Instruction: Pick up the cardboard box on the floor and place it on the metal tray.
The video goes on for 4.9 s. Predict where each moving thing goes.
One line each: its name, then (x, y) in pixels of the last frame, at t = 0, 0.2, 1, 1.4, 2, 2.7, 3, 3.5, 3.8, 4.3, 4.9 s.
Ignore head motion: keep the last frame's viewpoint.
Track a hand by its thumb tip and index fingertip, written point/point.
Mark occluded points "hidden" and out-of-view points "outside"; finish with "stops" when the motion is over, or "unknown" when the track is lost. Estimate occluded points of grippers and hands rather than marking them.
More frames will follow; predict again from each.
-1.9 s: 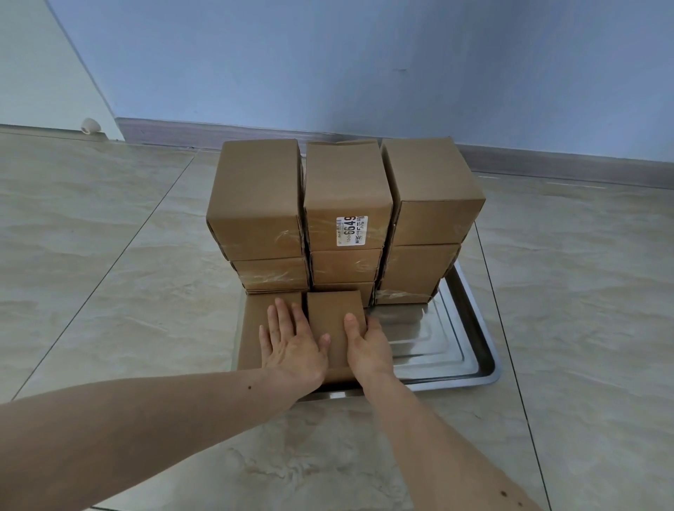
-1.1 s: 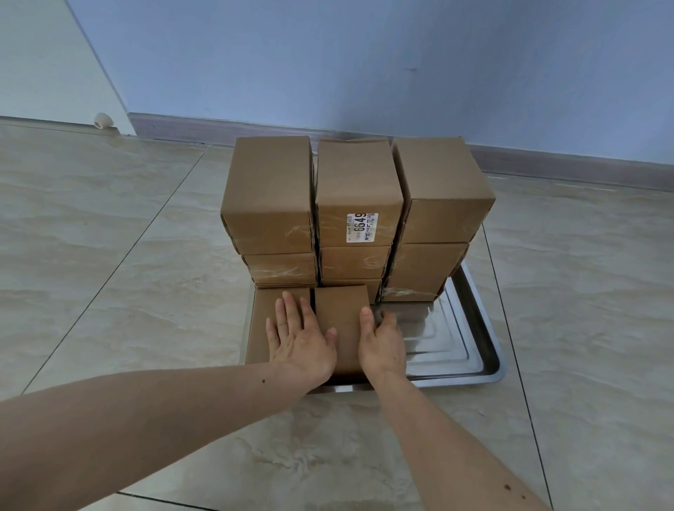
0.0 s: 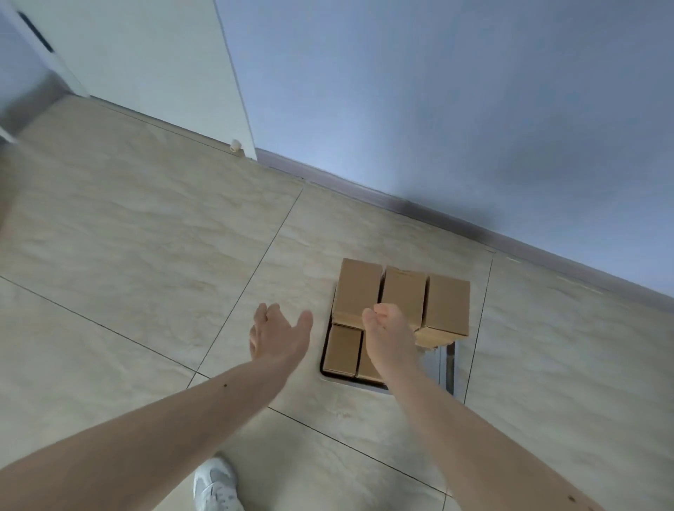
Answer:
left hand: (303, 309)/(273, 302) (234, 268)/(211, 269) outside outside outside outside outside outside outside outside outside
right hand: (368, 309)/(371, 306) (306, 258)/(312, 258) outside outside outside outside outside outside outside outside outside

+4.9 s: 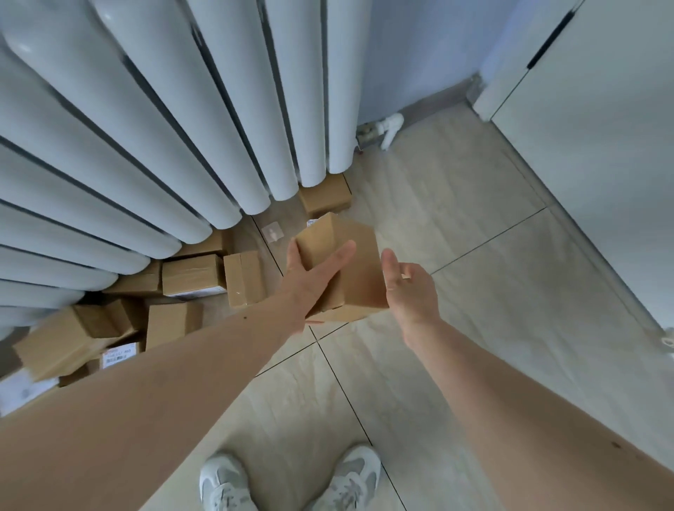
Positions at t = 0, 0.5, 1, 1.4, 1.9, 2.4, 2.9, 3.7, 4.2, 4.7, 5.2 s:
small brown cardboard box: (343, 268) (519, 258) hidden hidden hidden hidden hidden hidden hidden outside outside
left hand: (360, 240)/(311, 234) (607, 225)/(506, 203) unknown
right hand: (388, 247)/(384, 275) (611, 216)/(517, 247) unknown

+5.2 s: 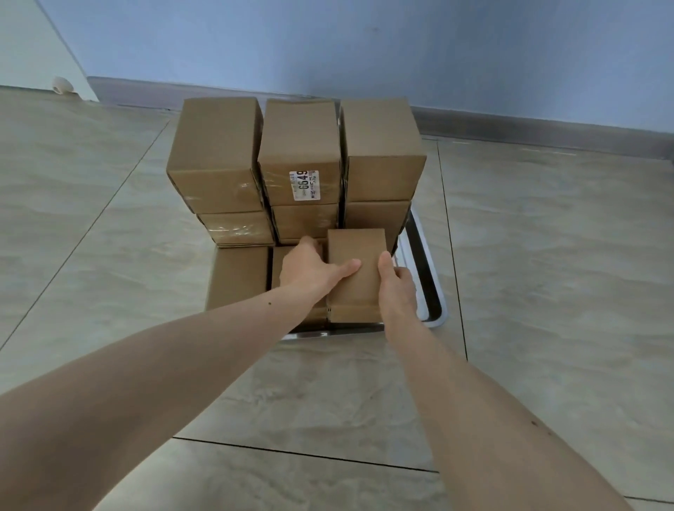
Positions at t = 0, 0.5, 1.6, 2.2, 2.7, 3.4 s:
small brown cardboard box: (356, 275) (350, 279) (345, 278) (345, 278) (340, 201) (340, 201)
left hand: (360, 258)/(320, 246) (355, 270)/(312, 249) (348, 287)/(318, 255) (344, 273)/(316, 251) (275, 234)/(273, 261) unknown
right hand: (387, 253)/(382, 269) (376, 254)/(373, 270) (372, 259)/(371, 279) (371, 254)/(376, 273) (387, 224)/(387, 246) unknown

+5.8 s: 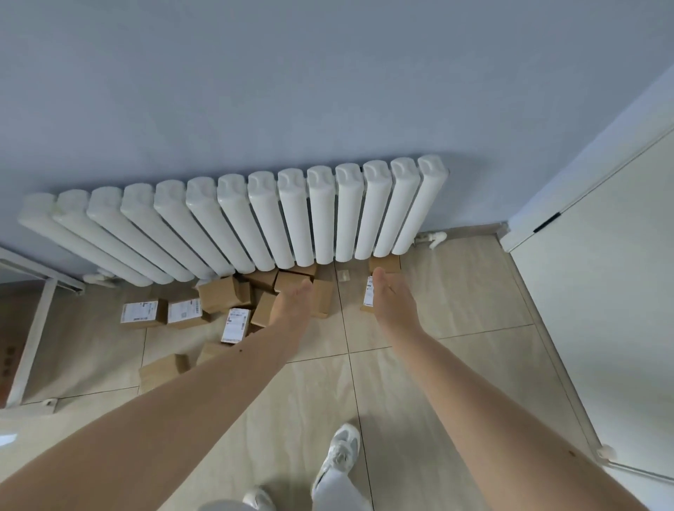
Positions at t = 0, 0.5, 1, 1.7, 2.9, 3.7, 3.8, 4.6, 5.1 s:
small brown cardboard box: (322, 298) (322, 298) (322, 298) (324, 297) (388, 232) (500, 271) (527, 304) hidden hidden
right hand: (380, 270)/(371, 289) (341, 248)/(338, 264) (327, 285)/(337, 291) (327, 293)/(333, 301) (413, 226)/(399, 245) (561, 286)/(543, 273) (624, 297)/(573, 297) unknown

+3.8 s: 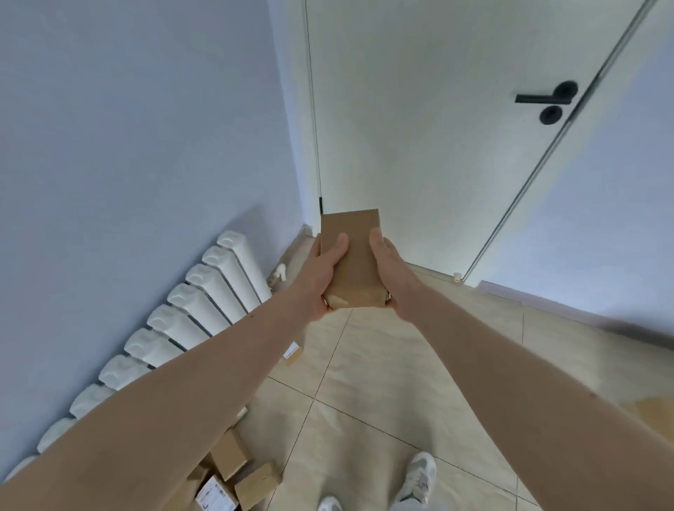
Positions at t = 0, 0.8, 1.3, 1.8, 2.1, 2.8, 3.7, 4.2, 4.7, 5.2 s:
small brown cardboard box: (354, 259) outside outside outside outside outside outside outside outside outside
left hand: (361, 241)/(358, 236) outside outside outside outside outside outside outside outside outside
right hand: (374, 226)/(365, 239) outside outside outside outside outside outside outside outside outside

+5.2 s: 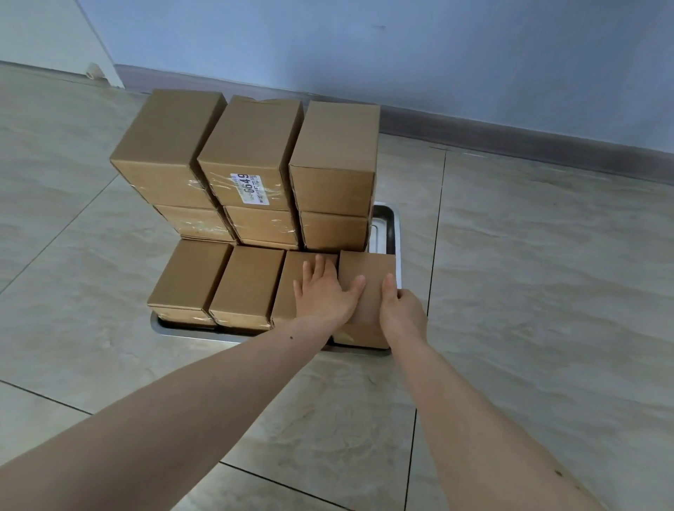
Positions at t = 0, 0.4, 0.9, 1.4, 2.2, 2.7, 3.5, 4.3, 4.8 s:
small brown cardboard box: (364, 298) (364, 295) (365, 297) (363, 295) (368, 257) hidden hidden hidden hidden
left hand: (359, 275)/(325, 254) (350, 282)/(325, 256) (347, 289)/(325, 258) (345, 285)/(323, 257) (333, 230)/(292, 216) unknown
right hand: (394, 273)/(384, 299) (381, 284)/(386, 287) (381, 288)/(391, 292) (381, 286)/(395, 289) (419, 231)/(438, 241) unknown

